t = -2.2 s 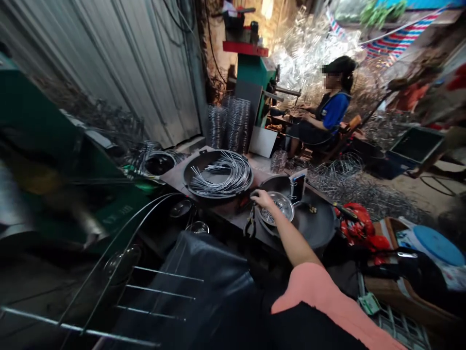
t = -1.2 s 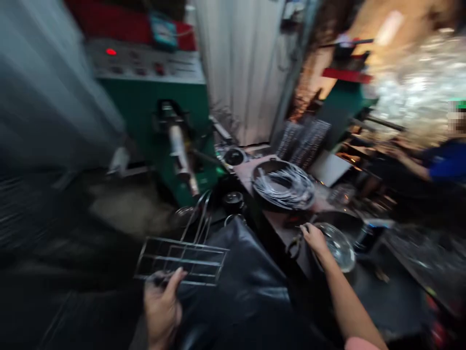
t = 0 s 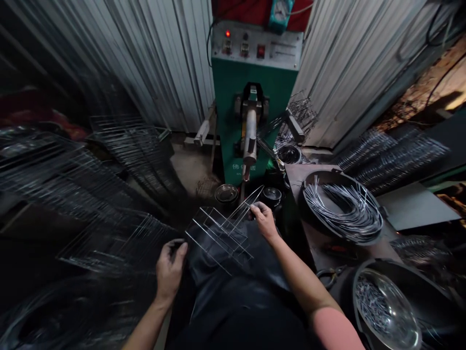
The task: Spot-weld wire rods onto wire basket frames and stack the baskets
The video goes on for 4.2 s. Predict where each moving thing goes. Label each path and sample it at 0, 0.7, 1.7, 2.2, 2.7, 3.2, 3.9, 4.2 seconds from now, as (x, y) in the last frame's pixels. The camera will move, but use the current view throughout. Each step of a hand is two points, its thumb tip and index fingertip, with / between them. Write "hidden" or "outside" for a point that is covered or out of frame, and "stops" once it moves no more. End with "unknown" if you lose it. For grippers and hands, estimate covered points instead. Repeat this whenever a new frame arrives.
wire basket frame: (220, 236) (220, 238) (224, 214) (224, 209) (223, 208) (223, 206) (225, 226) (224, 243)
right hand: (251, 205)/(252, 212) (253, 204)/(251, 213) (254, 183)/(253, 190) (251, 179)/(251, 186) (248, 210)/(245, 219) (245, 207)/(241, 216) (254, 204)/(248, 212) (244, 195)/(242, 211)

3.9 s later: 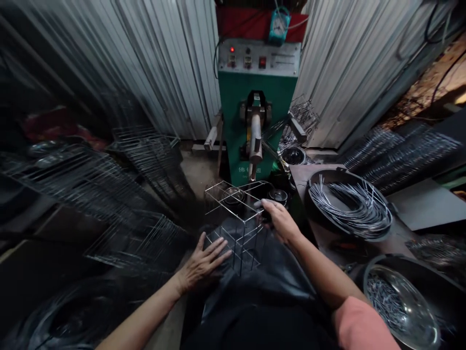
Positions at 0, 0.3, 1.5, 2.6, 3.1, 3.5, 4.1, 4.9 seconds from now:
wire basket frame: (234, 222) (236, 234) (229, 222) (232, 214) (234, 209) (234, 207) stops
left hand: (221, 270)/(229, 255) (220, 269)/(228, 274) (224, 222)/(218, 225) (227, 212)/(222, 217) (229, 205)/(224, 210) (229, 202)/(224, 207) (229, 201)/(224, 207) (226, 198)/(220, 203)
right hand: (261, 199)/(255, 207) (252, 189)/(250, 205) unknown

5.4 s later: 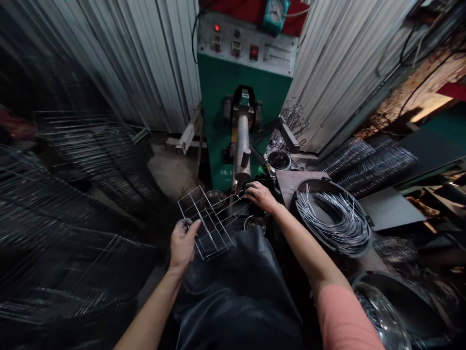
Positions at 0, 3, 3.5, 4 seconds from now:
left hand: (199, 220)/(192, 222) outside (64, 301)/(59, 292) outside

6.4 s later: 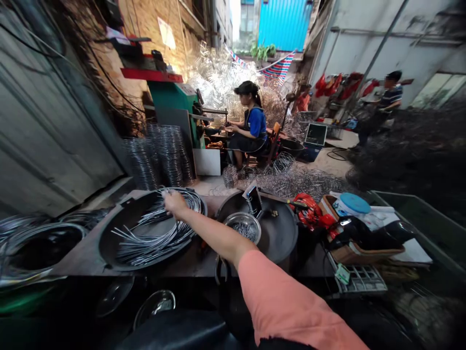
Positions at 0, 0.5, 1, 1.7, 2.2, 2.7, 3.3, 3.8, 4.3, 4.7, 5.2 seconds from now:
curved wire rods: (166, 197) (88, 268) outside outside hidden hidden outside outside outside outside outside
right hand: (162, 194)/(159, 199) (97, 268)/(104, 271) outside outside outside outside outside outside outside outside outside

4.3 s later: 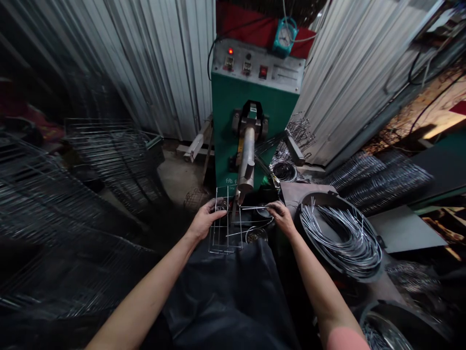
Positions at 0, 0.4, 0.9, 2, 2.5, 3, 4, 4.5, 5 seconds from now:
wire basket frame: (226, 221) (225, 221) (225, 222) (231, 221) (229, 217) (228, 212) (228, 214) (224, 225) (210, 245)
curved wire rods: (255, 211) (255, 210) (256, 209) (265, 204) (252, 206) (250, 202) (251, 203) (248, 211) (238, 222)
left hand: (227, 211)/(224, 199) (226, 210)/(224, 198) (227, 210)/(225, 199) (228, 213)/(222, 200) (226, 210)/(221, 199) (226, 205)/(221, 194) (226, 202)/(222, 192) (220, 215)/(218, 202) (203, 231)/(201, 214)
right hand: (267, 208)/(265, 209) (268, 206)/(265, 207) (268, 206)/(265, 206) (277, 222)/(276, 223) (258, 209)/(258, 211) (257, 202)/(258, 206) (256, 201)/(258, 204) (253, 212)/(255, 214) (244, 222)/(246, 224)

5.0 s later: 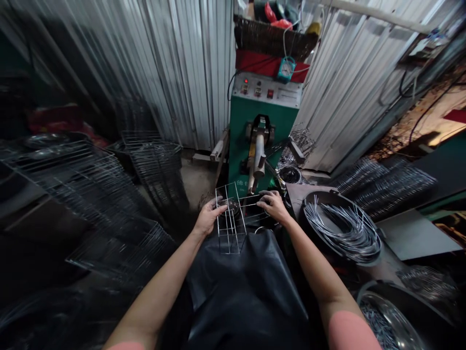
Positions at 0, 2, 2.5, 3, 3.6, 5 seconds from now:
wire basket frame: (232, 219) hidden (216, 269) (235, 228) (239, 217) (245, 205)
curved wire rods: (253, 203) hidden (260, 201) (275, 221) (263, 220) (263, 199)
right hand: (257, 204)/(258, 206) (276, 238)/(280, 216) (254, 303)/(258, 287) (241, 250)/(248, 251) (271, 220)/(269, 214) (263, 192)/(260, 193)

